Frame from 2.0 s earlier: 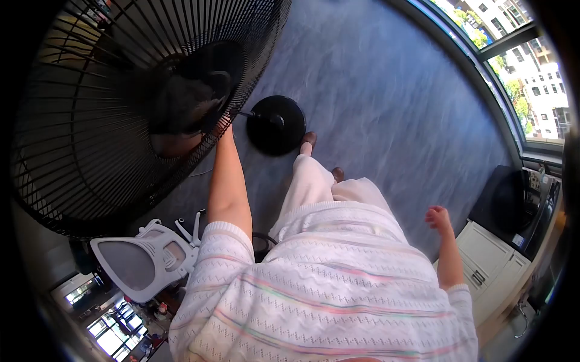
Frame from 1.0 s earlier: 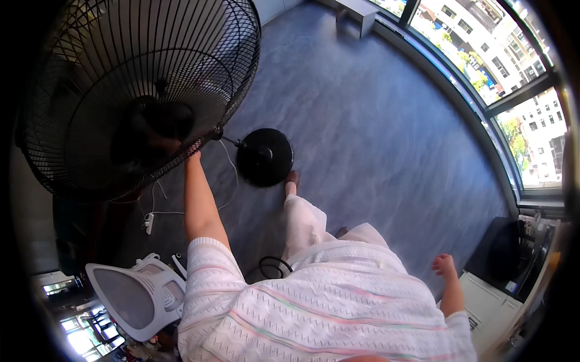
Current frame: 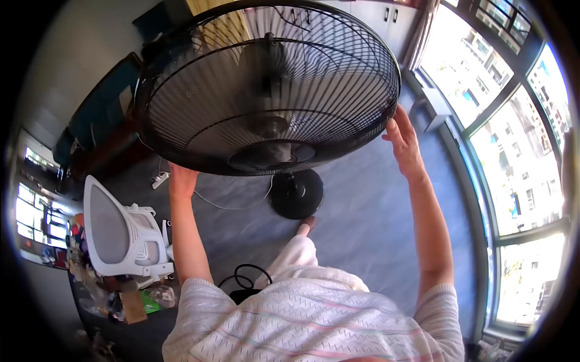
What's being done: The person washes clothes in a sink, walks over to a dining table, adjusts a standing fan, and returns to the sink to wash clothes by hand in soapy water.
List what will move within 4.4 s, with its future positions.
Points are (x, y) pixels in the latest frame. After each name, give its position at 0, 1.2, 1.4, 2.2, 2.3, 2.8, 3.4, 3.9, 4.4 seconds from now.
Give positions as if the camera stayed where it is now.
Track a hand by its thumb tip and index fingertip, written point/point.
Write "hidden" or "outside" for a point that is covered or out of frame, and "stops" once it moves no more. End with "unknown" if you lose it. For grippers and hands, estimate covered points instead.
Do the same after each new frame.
black standing fan: (267, 100) (271, 90) (270, 91) (264, 95) (263, 90) (273, 70) hidden hidden hidden
left hand: (169, 154)/(185, 140) (193, 180)/(208, 160) (192, 182)/(205, 160) (194, 169)/(198, 153) (207, 176)/(204, 162) (305, 225)/(303, 214) (439, 268)/(441, 260) (457, 349)/(458, 346) outside
right hand: (394, 116)/(391, 97) (388, 44)/(377, 45) (394, 53)/(385, 51) (396, 68)/(381, 65) (400, 73)/(387, 69) (414, 299)/(409, 293) outside outside outside

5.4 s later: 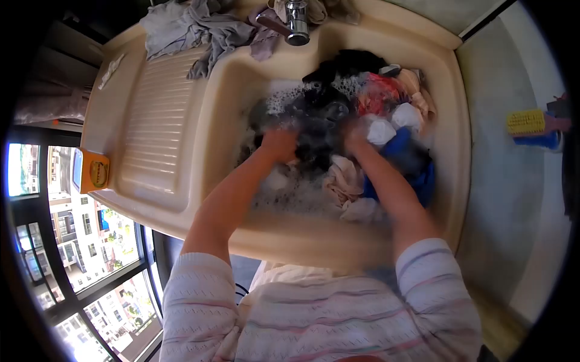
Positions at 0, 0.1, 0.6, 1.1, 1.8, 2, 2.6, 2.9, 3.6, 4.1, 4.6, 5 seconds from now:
blue-grey garment: (319, 118) (323, 124) (331, 132) (333, 132) (339, 129) (340, 120) (338, 131) stops
grey rag: (217, 36) (217, 36) (217, 36) (219, 25) (218, 29) (218, 29) (218, 29) (217, 17) (247, 4) stops
whitish-grey towel: (170, 29) (170, 29) (170, 29) (170, 29) (170, 29) (170, 29) (170, 29) (170, 29) (164, 26) (185, 7) (181, 12) (181, 12)
left hand: (295, 161)/(291, 137) (294, 155)/(290, 136) (295, 149)/(298, 127) (210, 65)/(209, 50) (322, 117)/(321, 112) (298, 101)/(309, 110) (231, 80)/(232, 67) (221, 45)/(217, 43) (185, 35)/(174, 25) (205, 12)/outside (73, 150)/(65, 137) (75, 178)/(79, 175)
right hand: (339, 131)/(342, 123) (335, 130)/(337, 125) (349, 157)/(344, 149) (330, 162)/(328, 151) (354, 123)/(353, 118) (350, 107)/(350, 104) (360, 135)/(363, 125) (367, 171)/(369, 163) (352, 207)/(353, 202) (357, 207)/(357, 204) (355, 206)/(354, 203) (353, 208)/(352, 204)

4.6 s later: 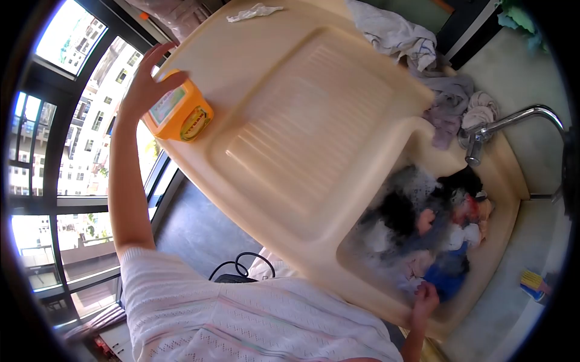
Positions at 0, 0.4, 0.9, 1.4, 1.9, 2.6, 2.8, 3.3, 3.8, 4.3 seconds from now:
orange plastic detergent box: (179, 109) (185, 103) (231, 88) (364, 75) (369, 76) stops
blue-grey garment: (435, 222) (435, 222) (435, 222) (435, 222) (420, 224) (430, 207) (412, 208) (430, 212) (431, 204) (422, 210)
left hand: (188, 77)/(181, 48) (151, 105)/(158, 104) (193, 79)/(200, 81) (341, 65)/(335, 73) (437, 227)/(438, 213) (435, 205)/(435, 207) (423, 202)/(424, 202) (423, 220)/(419, 210) (428, 206)/(431, 210) (417, 218)/(415, 204)
right hand: (423, 287)/(422, 284) (423, 288)/(422, 285) (425, 288)/(425, 285) (440, 271)/(439, 267) (424, 219)/(428, 217) (431, 218)/(431, 219) (431, 211)/(431, 215) (430, 228)/(436, 225) (433, 210)/(435, 213) (431, 228)/(437, 222)

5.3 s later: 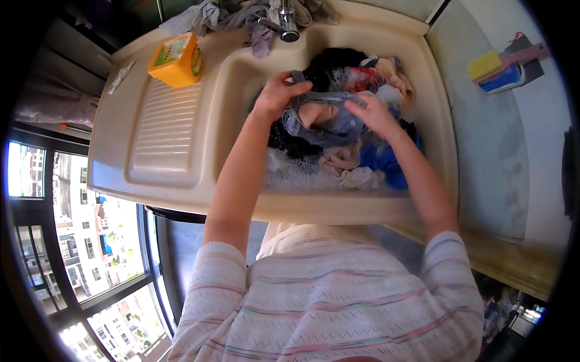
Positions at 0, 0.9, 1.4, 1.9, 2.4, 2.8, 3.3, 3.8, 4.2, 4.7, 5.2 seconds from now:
blue-grey garment: (322, 116) (330, 88) (314, 102) (317, 107) (314, 81) (317, 118) (347, 78) (358, 98) (348, 107) (324, 112) (330, 111)
left hand: (308, 90)/(304, 76) (324, 114)/(314, 104) (310, 81)/(319, 78) (303, 98)/(303, 90) (265, 65)/(278, 64) (319, 72)/(340, 88) (319, 107)/(309, 91) (306, 103)/(309, 102) (307, 90)/(306, 76) (305, 105)/(297, 111) (296, 108)/(291, 105)
right hand: (346, 107)/(349, 109) (349, 70)/(346, 60) (328, 120)/(323, 105) (330, 91)/(326, 90) (368, 46)/(359, 48) (329, 99)/(333, 92) (351, 38)/(340, 33) (387, 52)/(381, 47) (373, 101)/(375, 100) (352, 121)/(352, 116) (353, 103)/(364, 107)

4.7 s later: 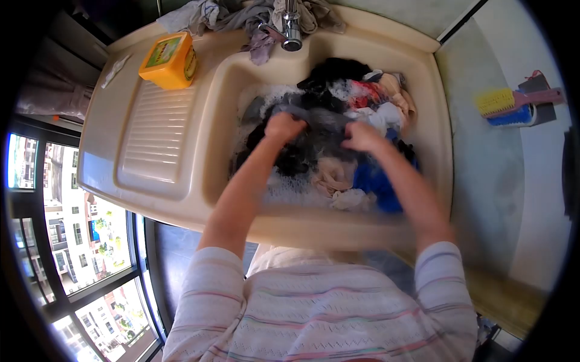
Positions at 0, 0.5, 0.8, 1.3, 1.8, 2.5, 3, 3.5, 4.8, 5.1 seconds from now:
blue-grey garment: (322, 129) (328, 129) (310, 119) (339, 133) (328, 130) (312, 143) (327, 131) (339, 138) (305, 144) (304, 148)
left hand: (302, 120)/(293, 124) (292, 121)/(287, 117) (256, 70)/(256, 66) (265, 149)/(259, 138) (284, 98)/(294, 99) (292, 116)/(306, 113) (317, 104)/(325, 107) (329, 119)/(332, 107) (289, 109)/(299, 110) (304, 118)/(308, 111)
right hand: (350, 139)/(350, 134) (352, 123)/(364, 127) (373, 133)/(387, 135) (415, 102)/(411, 100) (357, 130)/(352, 123) (282, 123)/(292, 119) (332, 100)/(336, 102) (354, 129)/(354, 126) (291, 110)/(295, 108) (291, 123)/(299, 123)

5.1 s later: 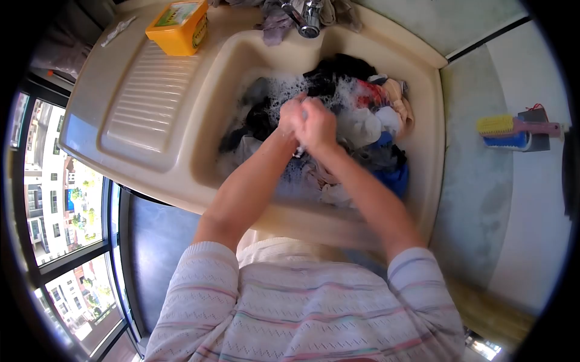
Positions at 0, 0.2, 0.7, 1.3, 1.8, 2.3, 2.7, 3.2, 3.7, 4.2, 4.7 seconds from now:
blue-grey garment: (303, 136) (310, 134) (312, 107) (307, 115) (307, 119) (304, 127) (312, 122) (340, 94) (314, 118) (287, 107) (311, 114)
left hand: (306, 105)/(311, 99) (311, 100)/(316, 99) (294, 95)/(282, 85) (303, 92)/(293, 97) (292, 106)/(282, 96) (293, 102)/(286, 103) (299, 117)/(298, 94) (312, 76)/(300, 73) (308, 113)/(300, 108) (292, 97)/(302, 102) (305, 116)/(299, 111)
right hand: (297, 107)/(303, 109) (310, 100)/(313, 102) (337, 96)/(342, 87) (311, 116)/(311, 116) (331, 119)/(341, 122) (318, 107)/(324, 116) (328, 128)/(335, 128) (374, 76)/(383, 89) (321, 130)/(325, 125) (288, 106)/(297, 106) (333, 123)/(336, 122)

